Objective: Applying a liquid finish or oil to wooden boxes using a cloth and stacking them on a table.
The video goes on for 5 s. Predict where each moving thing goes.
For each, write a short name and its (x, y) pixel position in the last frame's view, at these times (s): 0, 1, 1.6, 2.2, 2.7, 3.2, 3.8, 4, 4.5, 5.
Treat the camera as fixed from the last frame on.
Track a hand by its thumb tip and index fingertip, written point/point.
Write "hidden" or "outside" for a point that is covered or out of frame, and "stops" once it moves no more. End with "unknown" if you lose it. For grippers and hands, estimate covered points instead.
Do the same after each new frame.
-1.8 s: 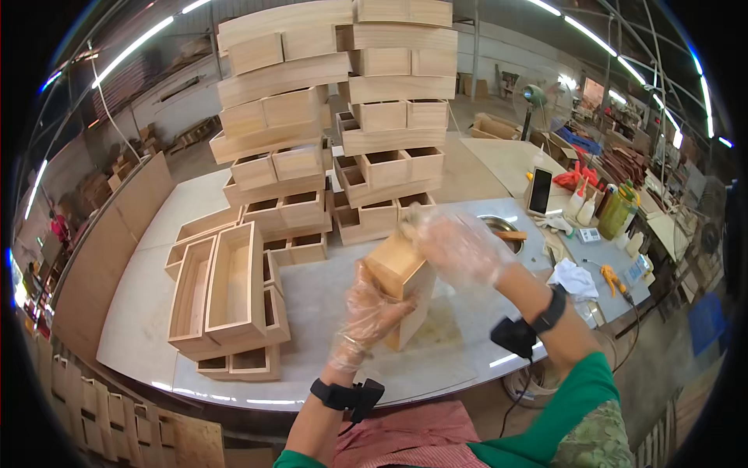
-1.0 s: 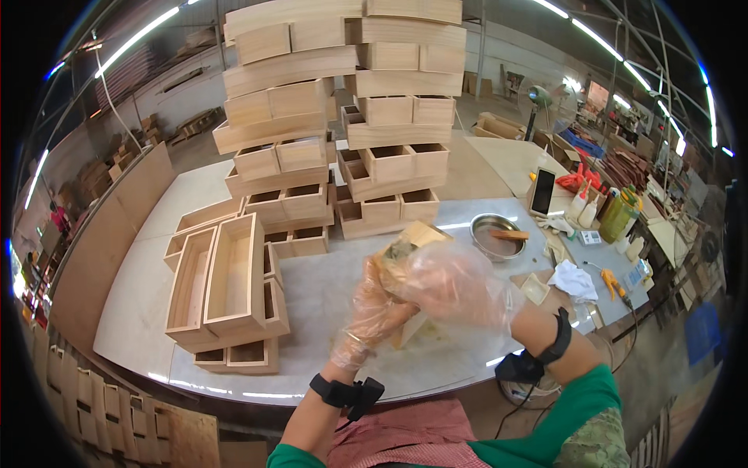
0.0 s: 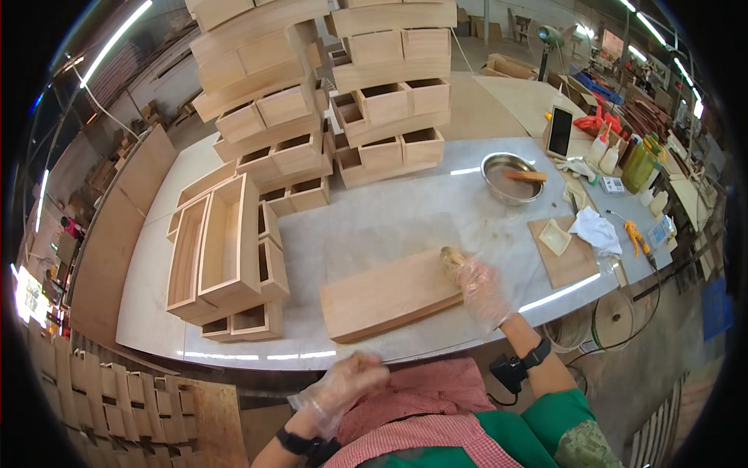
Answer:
small stained wiping cloth: (451, 261) (512, 187) (478, 219) (430, 237) (447, 230) (377, 260) (350, 313) (347, 282) (461, 250) (459, 247)
left hand: (387, 371)/(381, 363) (346, 358)/(321, 299) (361, 343)/(335, 306) (364, 342)/(339, 303) stops
right hand: (456, 276)/(459, 273) (512, 191)/(516, 192) (487, 223)/(481, 219) (428, 264)/(424, 256) (437, 253)/(431, 240) (382, 292)/(377, 277) (367, 334)/(350, 323) (366, 312)/(351, 299) (447, 295)/(446, 291) (458, 278)/(453, 269)

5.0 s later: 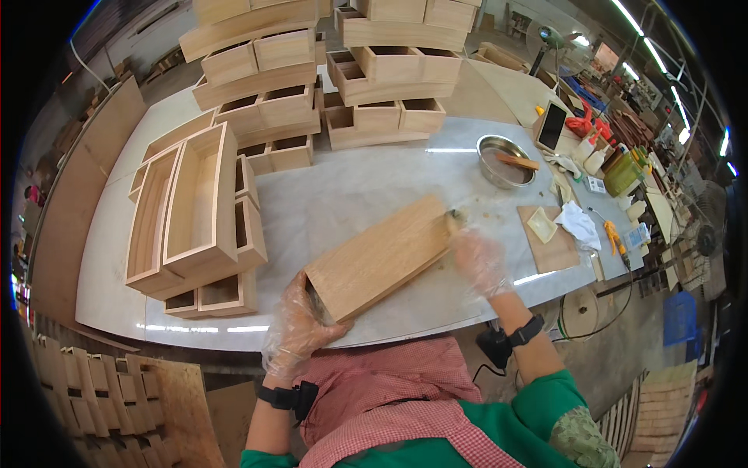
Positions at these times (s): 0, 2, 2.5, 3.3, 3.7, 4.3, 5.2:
small stained wiping cloth: (453, 222) hidden hidden (386, 270) (461, 267) (515, 248) (455, 220)
rectangular wooden box: (380, 259) (329, 320) hidden hidden hidden hidden hidden
rectangular wooden box: (201, 199) (201, 199) (201, 199) (201, 199) (201, 199) (361, 242) (408, 291)
rectangular wooden box with speckled bottom: (152, 218) (152, 218) (152, 218) (152, 218) (152, 218) (309, 171) (386, 232)
left hand: (352, 317)/(323, 270) (281, 321)/(272, 302) unknown

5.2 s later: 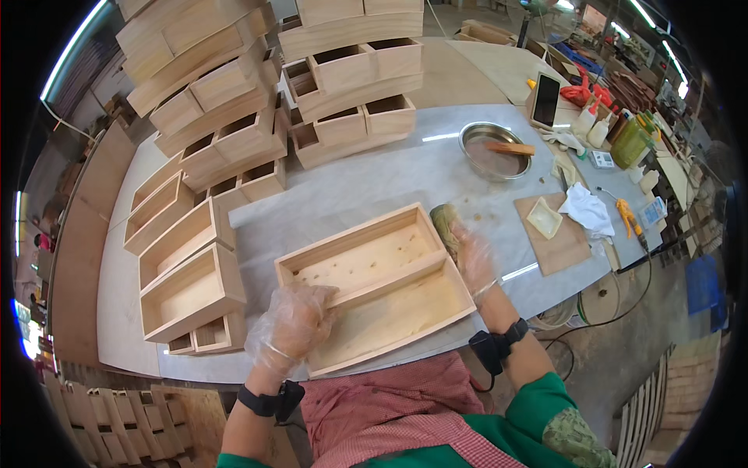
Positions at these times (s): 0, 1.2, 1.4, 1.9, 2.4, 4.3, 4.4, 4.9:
small stained wiping cloth: (444, 225) (492, 161) (498, 157) (476, 241) (440, 233) (352, 279) (423, 250) (288, 319)
rectangular wooden box: (392, 316) (393, 320) (392, 321) (390, 317) (389, 320) (360, 330) (365, 327) (377, 317)
left hand: (333, 314)/(333, 295) (327, 326)/(325, 305) (328, 325)/(327, 303) (328, 316)/(331, 293) (330, 317)/(332, 296) (348, 368)/(304, 315) (350, 366)/(307, 311) (344, 366)/(316, 328)
right hand: (449, 229)/(443, 229) (500, 165)/(499, 164) (505, 164)/(502, 161) (492, 261)/(481, 245) (457, 260)/(440, 242) (370, 299)/(365, 290) (436, 275)/(427, 265) (312, 351)/(296, 336)

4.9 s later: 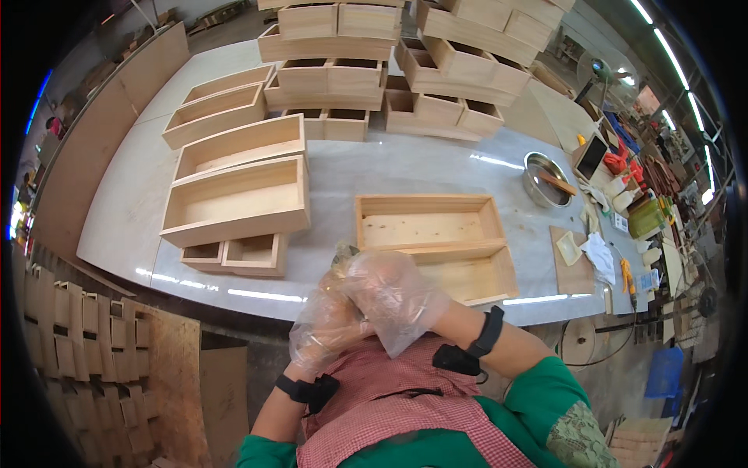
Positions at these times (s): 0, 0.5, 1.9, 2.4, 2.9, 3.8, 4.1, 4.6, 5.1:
small stained wiping cloth: (345, 257) (353, 284) (399, 246) (409, 238) (498, 240) (499, 248) (430, 192) (412, 189) (437, 188)
left hand: (383, 320)/(365, 276) (386, 316)/(361, 263) (385, 323)/(364, 269) (394, 317)/(379, 270) (392, 315)/(370, 284) (391, 315)/(358, 295) (399, 316)/(368, 293) stops
right hand: (359, 296)/(347, 277) (387, 335)/(366, 319) (419, 271)/(410, 258) (436, 259)/(429, 248) (510, 266)/(503, 248) (508, 268)/(503, 256) (437, 204)/(435, 201) (414, 205)/(415, 204) (448, 215)/(447, 210)

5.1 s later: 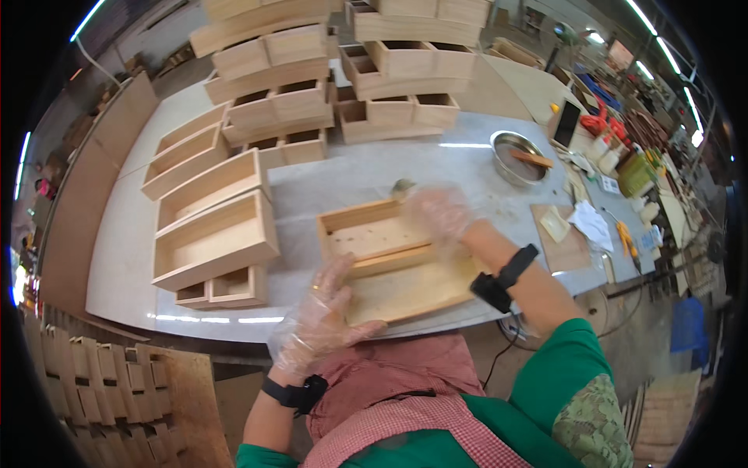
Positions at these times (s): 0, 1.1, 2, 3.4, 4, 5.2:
small stained wiping cloth: (403, 191) (476, 230) (460, 233) (463, 231) (414, 259) (392, 284)
left hand: (378, 322)/(345, 304) (357, 334)/(353, 322) (362, 330)/(350, 326) (383, 342)/(360, 304) (385, 342)/(363, 303) (382, 337)/(361, 303)
right hand: (418, 215)/(418, 211) (485, 256)/(479, 250) (475, 250)/(462, 238) (460, 267)/(453, 247) (423, 291)/(415, 275) (421, 315)/(411, 303)

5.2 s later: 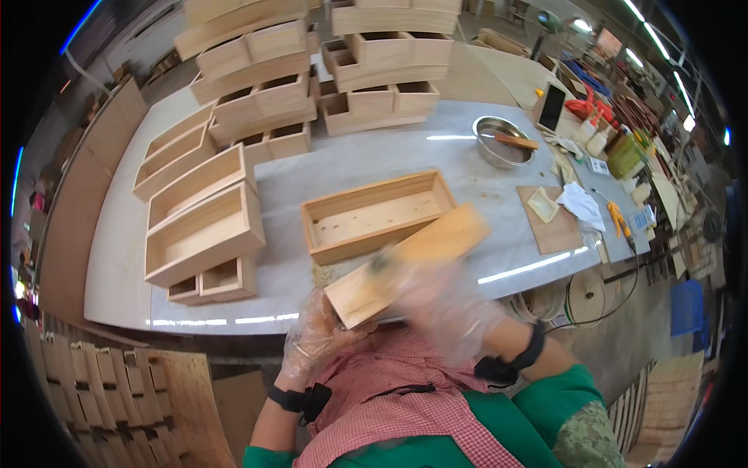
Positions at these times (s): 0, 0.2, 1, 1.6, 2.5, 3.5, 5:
small stained wiping cloth: (381, 268) (416, 233) (381, 303) (357, 301) (447, 241) (417, 165) (398, 182)
rectangular wooden box: (407, 266) (411, 266) (416, 267) (415, 263) (412, 266) (410, 225) (419, 209)
left hand: (373, 322)/(351, 289) (376, 322)/(357, 290) (376, 318)/(349, 289) (374, 325)/(352, 296) (378, 322)/(353, 284) (428, 255)/(393, 180) (427, 251)/(395, 188)
right hand: (412, 298)/(400, 287) (411, 275)/(400, 265) (399, 330)/(397, 322) (401, 333)/(364, 316) (456, 271)/(440, 254) (451, 205)/(438, 185) (451, 238)/(426, 206)

